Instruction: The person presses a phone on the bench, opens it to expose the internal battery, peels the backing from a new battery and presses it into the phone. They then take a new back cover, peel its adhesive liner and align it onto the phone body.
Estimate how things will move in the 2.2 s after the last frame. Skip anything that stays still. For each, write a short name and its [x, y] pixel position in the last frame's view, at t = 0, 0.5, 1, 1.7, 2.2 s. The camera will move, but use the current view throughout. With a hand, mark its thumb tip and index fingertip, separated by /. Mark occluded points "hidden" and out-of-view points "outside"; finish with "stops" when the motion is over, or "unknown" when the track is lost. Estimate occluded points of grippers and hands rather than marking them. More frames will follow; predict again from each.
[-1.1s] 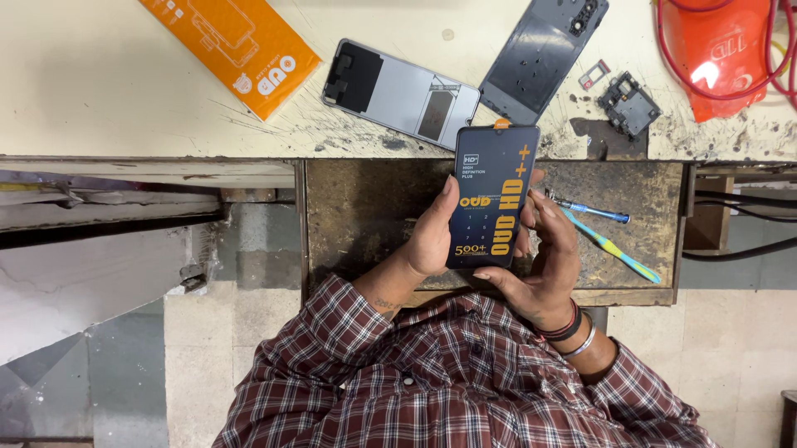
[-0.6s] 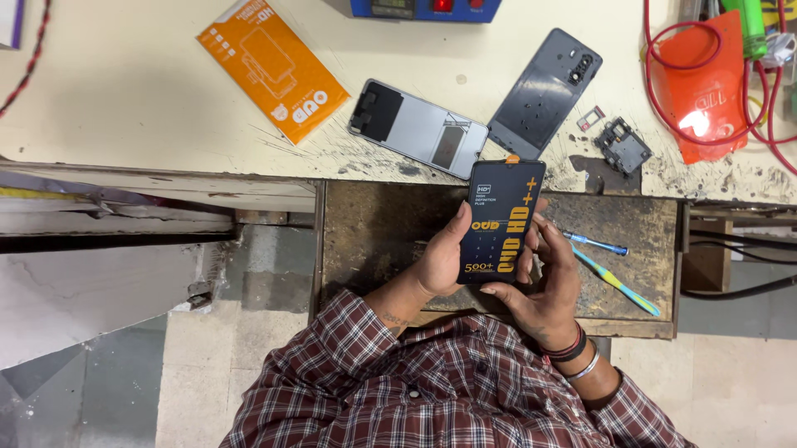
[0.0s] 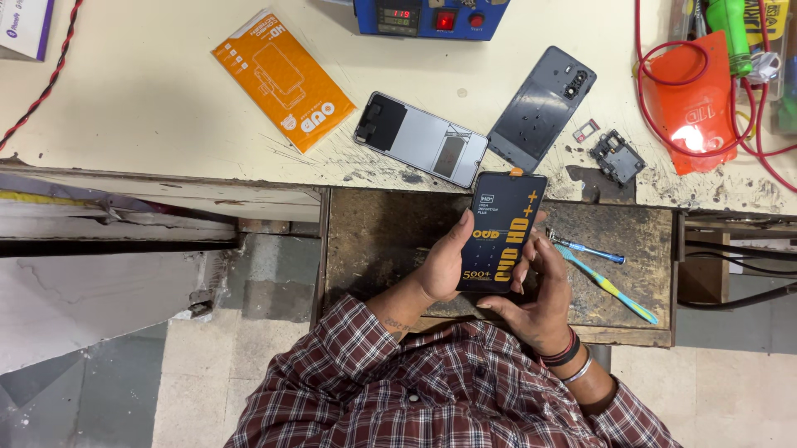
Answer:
left hand: [464, 206]/[536, 212] [462, 208]/[534, 212] [457, 208]/[532, 214] [459, 210]/[533, 215] [465, 214]/[527, 230]
right hand: [481, 310]/[538, 241] [480, 305]/[534, 238] [482, 310]/[535, 239] [500, 301]/[541, 239] [522, 297]/[532, 234]

